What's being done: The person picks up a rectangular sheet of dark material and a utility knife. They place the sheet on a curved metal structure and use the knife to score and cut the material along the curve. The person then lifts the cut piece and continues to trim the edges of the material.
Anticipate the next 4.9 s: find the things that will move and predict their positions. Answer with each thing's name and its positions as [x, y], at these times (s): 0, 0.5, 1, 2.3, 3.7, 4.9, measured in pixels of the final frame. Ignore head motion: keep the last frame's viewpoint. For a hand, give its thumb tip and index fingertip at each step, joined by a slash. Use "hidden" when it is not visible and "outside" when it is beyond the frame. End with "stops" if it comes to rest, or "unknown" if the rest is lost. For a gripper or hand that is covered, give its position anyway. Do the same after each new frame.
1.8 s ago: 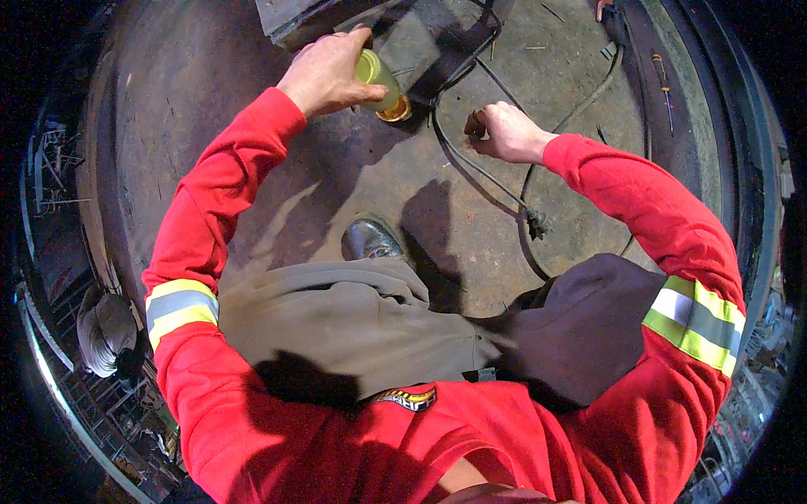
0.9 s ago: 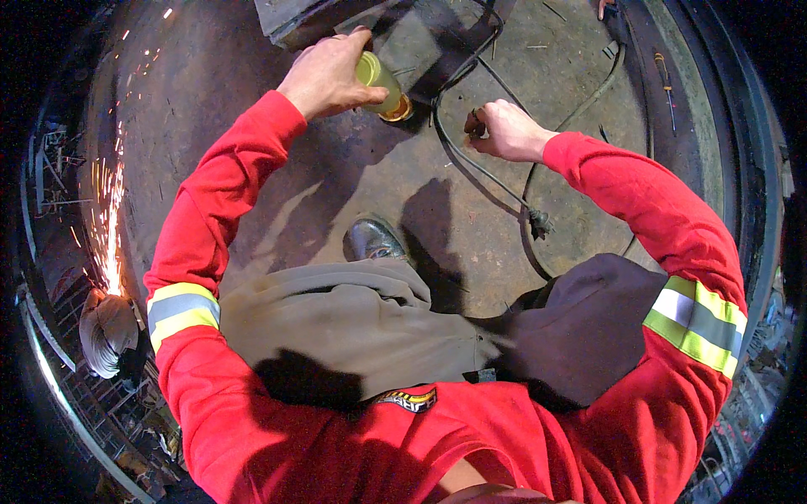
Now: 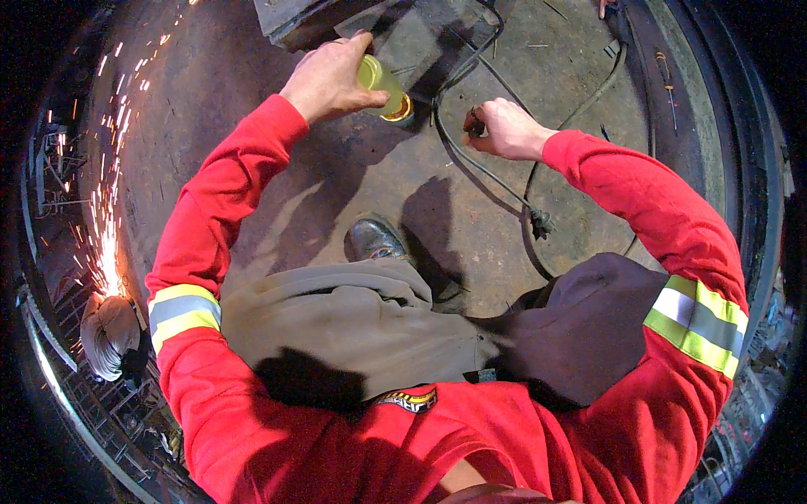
yellowish plastic bottle: [381, 86] [377, 86] [348, 103] [302, 146] [354, 146] [506, 32]
small white bottle cap: hidden hidden hidden [424, 84] [381, 92] hidden
left hand: [383, 92]/[362, 52] [376, 93]/[353, 49] [342, 110]/[307, 83] [289, 192]/[324, 137] [320, 169]/[353, 144] [516, 39]/[489, 3]
right hand: [474, 140]/[480, 130] [474, 139]/[480, 130] [473, 137]/[478, 128] [435, 82]/[430, 72] [398, 105]/[384, 84] [598, 80]/[605, 81]

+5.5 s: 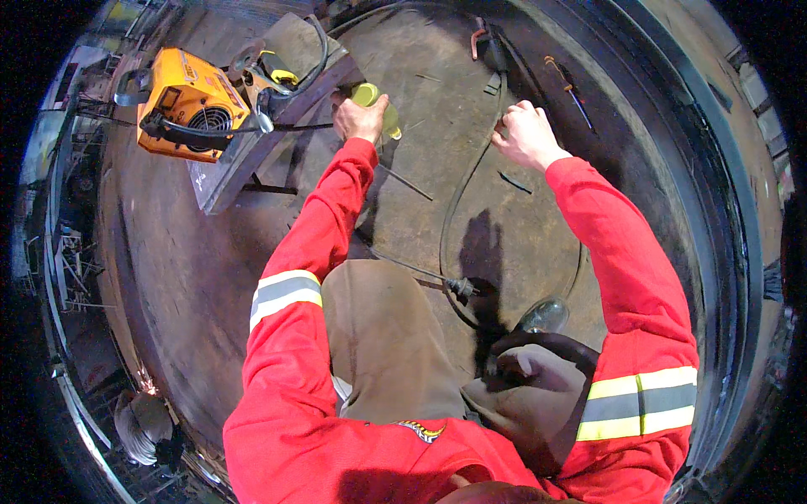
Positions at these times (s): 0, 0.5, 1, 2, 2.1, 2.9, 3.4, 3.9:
yellowish plastic bottle: [376, 106] [374, 107] [303, 101] hidden hidden hidden hidden hidden
left hand: [385, 96]/[360, 105] [386, 96]/[352, 100] [295, 302]/[299, 250] [58, 209]/[65, 218] [58, 203]/[65, 213] unknown
right hand: [494, 137]/[505, 132] [485, 145]/[498, 140] [530, 122]/[528, 109] [98, 146]/[108, 139] [92, 139]/[102, 132] [153, 9]/[158, 5] outside [147, 14]/[149, 13]

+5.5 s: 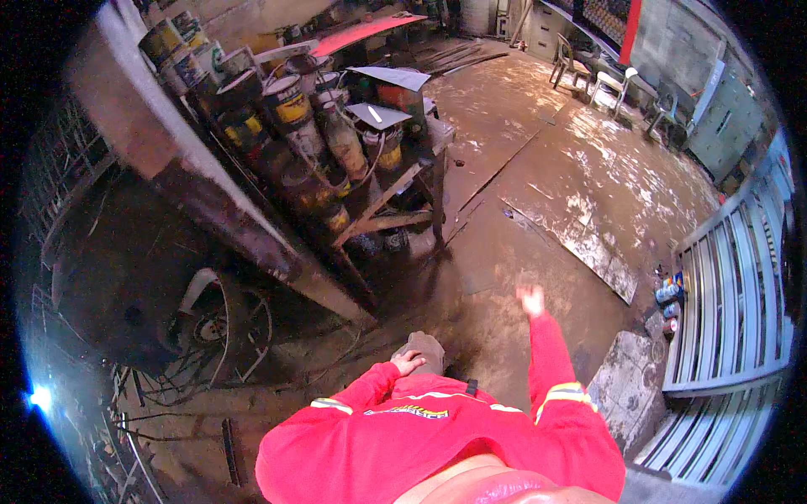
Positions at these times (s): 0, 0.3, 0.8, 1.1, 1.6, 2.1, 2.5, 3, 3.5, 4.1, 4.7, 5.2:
long dark rectangular sheet: [391, 77] [391, 77] [390, 45] [403, 66] [413, 96] [418, 121] [423, 224] [403, 402] outside outside outside hidden
left hand: [426, 360]/[419, 351] [423, 298]/[420, 301] [425, 214]/[422, 216] [401, 136]/[393, 143] [411, 133]/[405, 133] [420, 170]/[408, 174] [453, 303]/[438, 311] [364, 457]/[348, 461] outside outside outside unknown
right hand: [520, 288]/[517, 292] [422, 103]/[424, 111] [404, 99]/[405, 100] [441, 134]/[446, 133] [452, 150]/[452, 156] [429, 129]/[414, 139] [381, 193]/[374, 196] [341, 390]/[337, 393] outside outside outside unknown

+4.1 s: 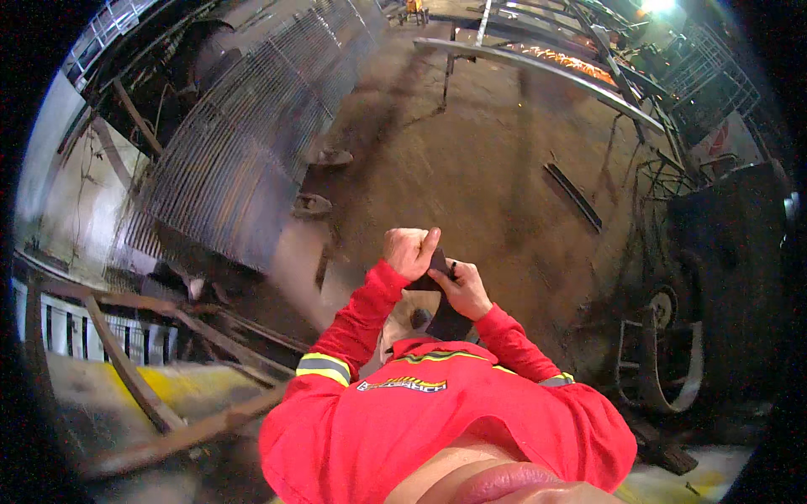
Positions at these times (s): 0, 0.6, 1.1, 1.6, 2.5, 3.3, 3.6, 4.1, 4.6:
long dark rectangular sheet: [441, 292] [358, 100] [360, 22] outside outside outside outside outside outside
left hand: [437, 231]/[421, 250] [348, 106]/[336, 124] [323, 61]/[329, 68] outside/[379, 0] outside outside outside [413, 8]/[411, 10] [413, 7]/[409, 7]
right hand: [431, 278]/[427, 273] [369, 121]/[369, 123] [359, 32]/[356, 31] [377, 9]/outside outside outside outside outside outside

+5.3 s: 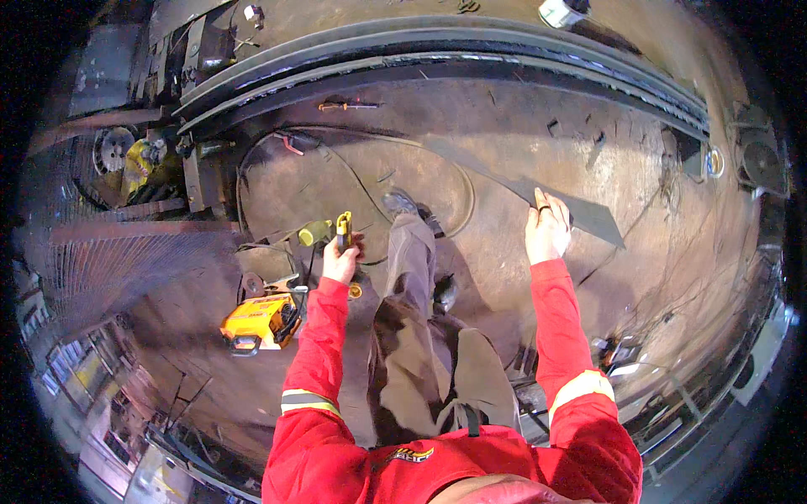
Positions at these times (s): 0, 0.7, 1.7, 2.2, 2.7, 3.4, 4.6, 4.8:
long dark rectangular sheet: [536, 193] [463, 85] [420, 63] [407, 36] [422, 41] [427, 51] [400, 64] [396, 62]
yellow and black utility knife: [343, 232] [363, 109] [352, 48] [339, 47] [372, 44] [375, 43] [363, 75] [364, 76]
left hand: [355, 248]/[359, 236] [376, 122]/[371, 102] [368, 50]/[364, 42] [360, 50]/[359, 49] [380, 54]/[374, 41] [384, 57]/[380, 45] [362, 75]/[357, 68] [362, 76]/[355, 71]
right hand: [533, 210]/[538, 191] [474, 104]/[471, 85] [461, 77]/[455, 35] [460, 33]/[443, 24] [460, 35]/[447, 30] [491, 54]/[475, 46] [414, 68]/[392, 59] [405, 66]/[393, 60]

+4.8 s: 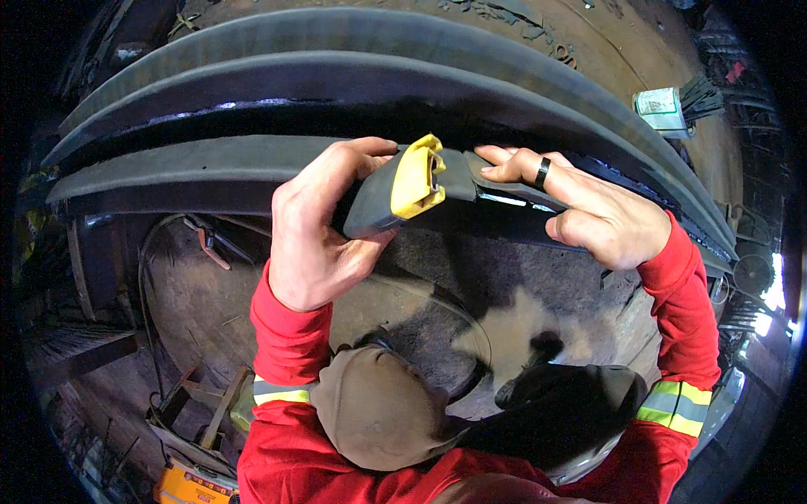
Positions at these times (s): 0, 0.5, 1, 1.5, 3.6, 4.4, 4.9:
long dark rectangular sheet: [514, 192] [519, 217] [532, 213] [574, 203] [636, 228] [617, 222] [599, 207]
yellow and black utility knife: [396, 189] [388, 188] [376, 169] [496, 125] [490, 87] [633, 468] [560, 374]
left hand: [393, 198]/[379, 174] [393, 200]/[382, 171] [397, 194]/[388, 151] [473, 159]/[473, 126] [491, 139]/[478, 96] outside/[640, 492] [559, 412]/[544, 369]
right hand: [552, 235]/[497, 170] [522, 219]/[493, 177] [517, 189]/[475, 167] [502, 168]/[491, 154] [665, 236]/[652, 215] [667, 222]/[652, 208] [660, 215]/[644, 204]

